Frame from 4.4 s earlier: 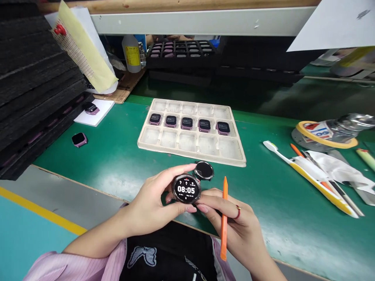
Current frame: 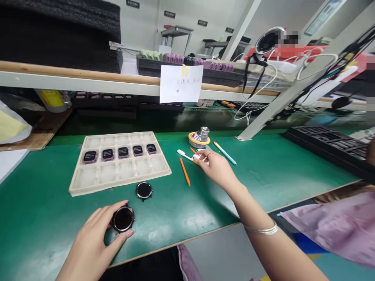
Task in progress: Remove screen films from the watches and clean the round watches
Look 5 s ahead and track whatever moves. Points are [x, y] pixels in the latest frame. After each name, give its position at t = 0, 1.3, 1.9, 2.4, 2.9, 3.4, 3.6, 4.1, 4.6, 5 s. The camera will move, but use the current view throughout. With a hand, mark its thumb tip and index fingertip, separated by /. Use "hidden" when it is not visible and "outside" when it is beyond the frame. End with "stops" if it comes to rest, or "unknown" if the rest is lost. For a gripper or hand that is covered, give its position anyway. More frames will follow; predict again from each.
round black smartwatch: [123, 219] [113, 198] stops
white sponge block: [199, 158] [153, 212] [155, 212] [164, 207] [163, 206] [164, 208] [164, 209] [166, 209] [161, 208] [173, 215]
slim utility knife: hidden hidden [220, 152] [188, 208] [180, 212] [186, 220] [189, 224] [182, 221] [192, 224] [196, 213]
left hand: [128, 225]/[127, 203] [151, 222]/[154, 205] [153, 219]/[155, 207] [163, 214]/[160, 214] [164, 213]/[160, 213] [162, 212]/[161, 214] [160, 212]/[161, 213] [163, 213]/[164, 214] [157, 211]/[159, 193] [167, 218]/[168, 208]
right hand: [194, 159]/[195, 157] [197, 169]/[193, 166] [218, 158]/[218, 162] [196, 216]/[203, 228] [189, 220]/[200, 232] [193, 230]/[204, 240] [197, 233]/[206, 243] [191, 231]/[199, 248] [199, 234]/[210, 253] [203, 228]/[203, 239]

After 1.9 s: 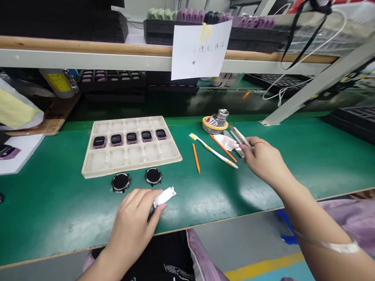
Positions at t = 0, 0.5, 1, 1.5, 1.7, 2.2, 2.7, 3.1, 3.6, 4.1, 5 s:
white sponge block: [164, 197] [173, 192] [172, 192] [173, 194] [174, 195] [177, 196] [171, 195] [185, 202] [179, 197] [177, 198] [168, 201]
slim utility knife: [240, 137] [199, 196] [191, 199] [196, 207] [199, 211] [192, 207] [203, 211] [208, 201] [198, 212] [192, 209] [238, 191]
left hand: [162, 203]/[163, 193] [172, 199]/[169, 199] [173, 198]/[169, 198] [171, 197]/[169, 199] [169, 197]/[170, 198] [172, 198]/[173, 199] [166, 197]/[168, 179] [176, 204]/[178, 194] [176, 203]/[172, 201] [174, 200]/[173, 201] [163, 203]/[161, 198]
right hand: [236, 144]/[236, 148] [207, 204]/[215, 216] [199, 208]/[210, 219] [204, 218]/[214, 226] [208, 221]/[217, 229] [201, 218]/[209, 233] [210, 222]/[221, 239] [214, 216]/[214, 226] [214, 236]/[203, 214] [212, 237]/[198, 213] [242, 210]/[231, 204]

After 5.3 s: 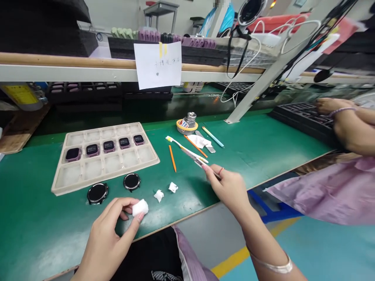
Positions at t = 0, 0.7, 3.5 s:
white sponge block: [139, 208] hidden [164, 192]
slim utility knife: [196, 159] [194, 143] [199, 155]
left hand: [139, 212]/[137, 204] [155, 202]/[155, 189] [60, 142]/[58, 127]
right hand: [204, 165]/[211, 180] [188, 151]/[187, 144] [169, 188]/[164, 178]

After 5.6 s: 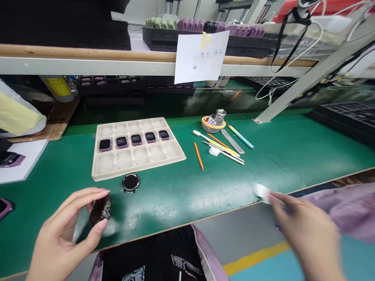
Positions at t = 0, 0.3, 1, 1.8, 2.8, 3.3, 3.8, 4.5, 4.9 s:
round black smartwatch: [101, 210] [115, 210] [152, 209] hidden [77, 221] [136, 184] [131, 183] stops
round black smartwatch: [131, 183] [131, 183] [131, 183] [131, 183] [131, 183] [131, 183] [178, 178] [168, 182] [171, 182]
white sponge block: [214, 151] [214, 151] [214, 151] [214, 151] [214, 151] [214, 151] [214, 151] [230, 115] [221, 111]
white cleaning cloth: [263, 193] [207, 179] [299, 205] [229, 169] [169, 193] [238, 153] [238, 154] stops
left hand: [102, 214]/[105, 198] [118, 216]/[122, 199] [150, 215]/[159, 200] [152, 187]/[147, 172] [93, 224]/[86, 204] [150, 188]/[146, 171] [182, 186]/[183, 169] [164, 189]/[173, 169] [166, 190]/[172, 171]
right hand: [267, 189]/[259, 199] [224, 181]/[219, 177] [276, 192]/[278, 201] [232, 171]/[226, 169] [184, 197]/[177, 197] [204, 154]/[205, 152] [220, 142]/[217, 147] [227, 118]/[226, 116] [219, 107]/[222, 110]

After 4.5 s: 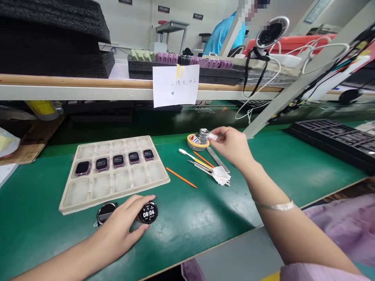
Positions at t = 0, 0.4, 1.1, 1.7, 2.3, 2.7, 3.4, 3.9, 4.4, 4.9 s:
white sponge block: [213, 137] [205, 132] [154, 224] [146, 219] [145, 223] [148, 210] [164, 222] [157, 221] [159, 222] [149, 223]
left hand: [143, 222]/[154, 198] [146, 224]/[154, 199] [152, 226]/[157, 201] [154, 231]/[153, 219] [153, 230]/[152, 219] [155, 230]/[153, 214] [154, 230]/[158, 199] [153, 229]/[159, 200] [152, 229]/[160, 201] [153, 229]/[159, 207]
right hand: [210, 140]/[209, 137] [202, 129]/[206, 131] [152, 222]/[147, 221] [146, 213]/[142, 219] [145, 214]/[143, 220] [146, 211]/[146, 211] [161, 222]/[160, 224] [156, 220]/[155, 224] [156, 221]/[154, 224] [149, 216]/[149, 221]

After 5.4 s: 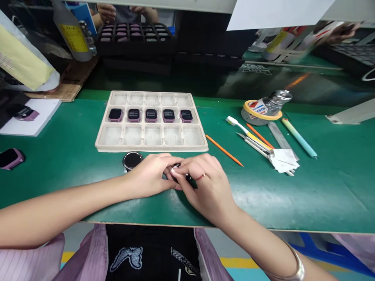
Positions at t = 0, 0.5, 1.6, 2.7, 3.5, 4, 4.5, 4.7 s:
round black smartwatch: [132, 161] [132, 161] [132, 161] [137, 188] [142, 192] [145, 191] stops
white sponge block: [175, 171] [193, 177] [190, 165] [174, 189] [133, 190] [152, 193] [146, 182] [155, 184]
left hand: [181, 188]/[187, 171] [180, 189]/[187, 165] [180, 188]/[188, 163] [143, 199]/[139, 178] [144, 199]/[146, 182] [148, 204]/[147, 181] stops
right hand: [180, 171]/[181, 176] [194, 176]/[198, 182] [196, 165]/[195, 171] [178, 190]/[174, 186] [138, 187]/[134, 194] [155, 192]/[157, 201] [147, 176]/[148, 185] [151, 177]/[153, 187]

